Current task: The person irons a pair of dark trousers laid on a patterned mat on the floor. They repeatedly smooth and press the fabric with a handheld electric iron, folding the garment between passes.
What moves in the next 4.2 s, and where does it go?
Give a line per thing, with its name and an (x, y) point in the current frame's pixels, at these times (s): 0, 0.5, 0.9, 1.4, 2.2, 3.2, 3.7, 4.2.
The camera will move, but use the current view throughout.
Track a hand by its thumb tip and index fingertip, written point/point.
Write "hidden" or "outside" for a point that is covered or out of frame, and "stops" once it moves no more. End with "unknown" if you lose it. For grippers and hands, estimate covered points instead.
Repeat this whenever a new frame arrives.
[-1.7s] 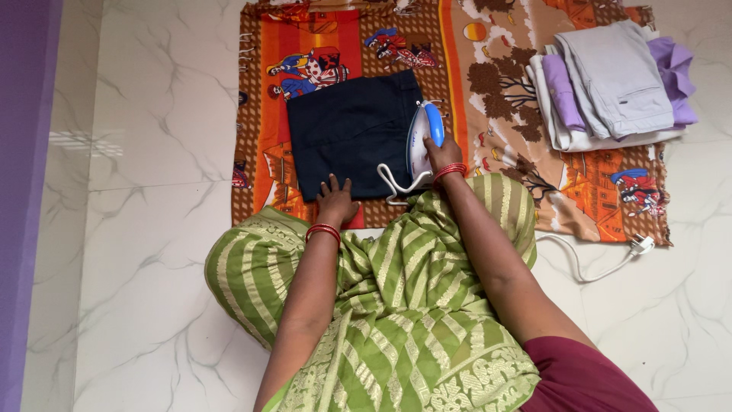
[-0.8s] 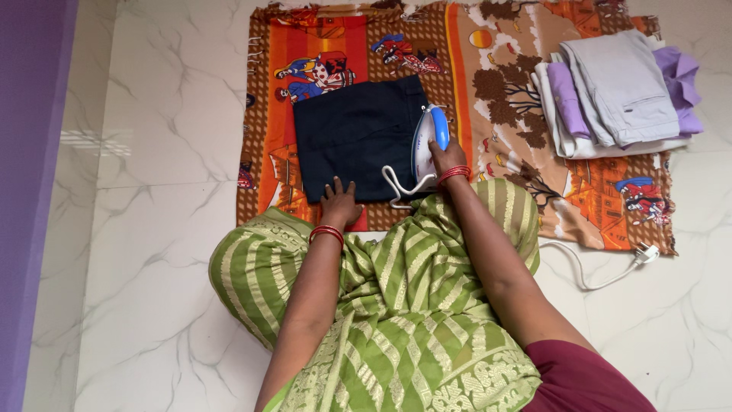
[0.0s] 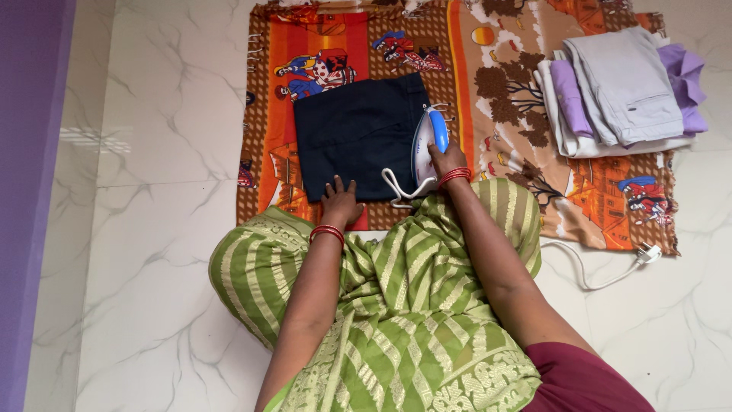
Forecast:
blue and white electric iron: (429, 144) (430, 145) (434, 140) (433, 141) (417, 140) (408, 136) (404, 136) (385, 146)
right hand: (431, 143)/(441, 147) (432, 145)/(443, 146) (435, 136)/(445, 140) (435, 137)/(442, 142) (418, 144)/(439, 130) (414, 158)/(427, 133) (412, 157)/(423, 132) (401, 164)/(405, 138)

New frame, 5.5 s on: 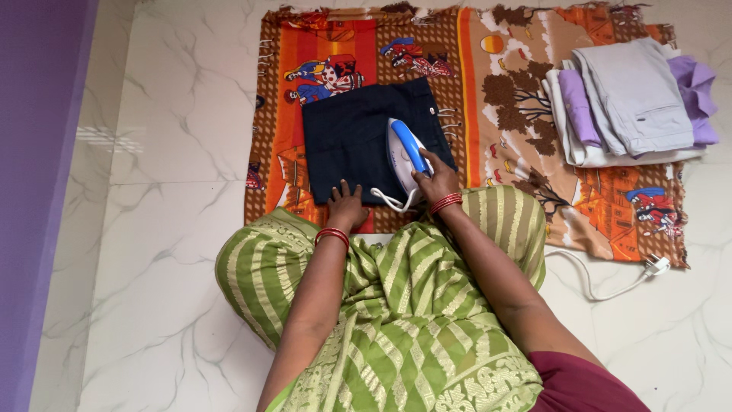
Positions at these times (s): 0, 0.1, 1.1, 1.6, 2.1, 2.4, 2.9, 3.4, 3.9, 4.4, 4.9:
right hand: (414, 173)/(422, 150) (414, 172)/(423, 148) (408, 174)/(424, 145) (411, 168)/(425, 137) (416, 166)/(424, 143) (423, 172)/(424, 149) (421, 166)/(421, 145) (412, 166)/(419, 147) (410, 170)/(425, 155) (414, 174)/(413, 168) (411, 176)/(410, 173)

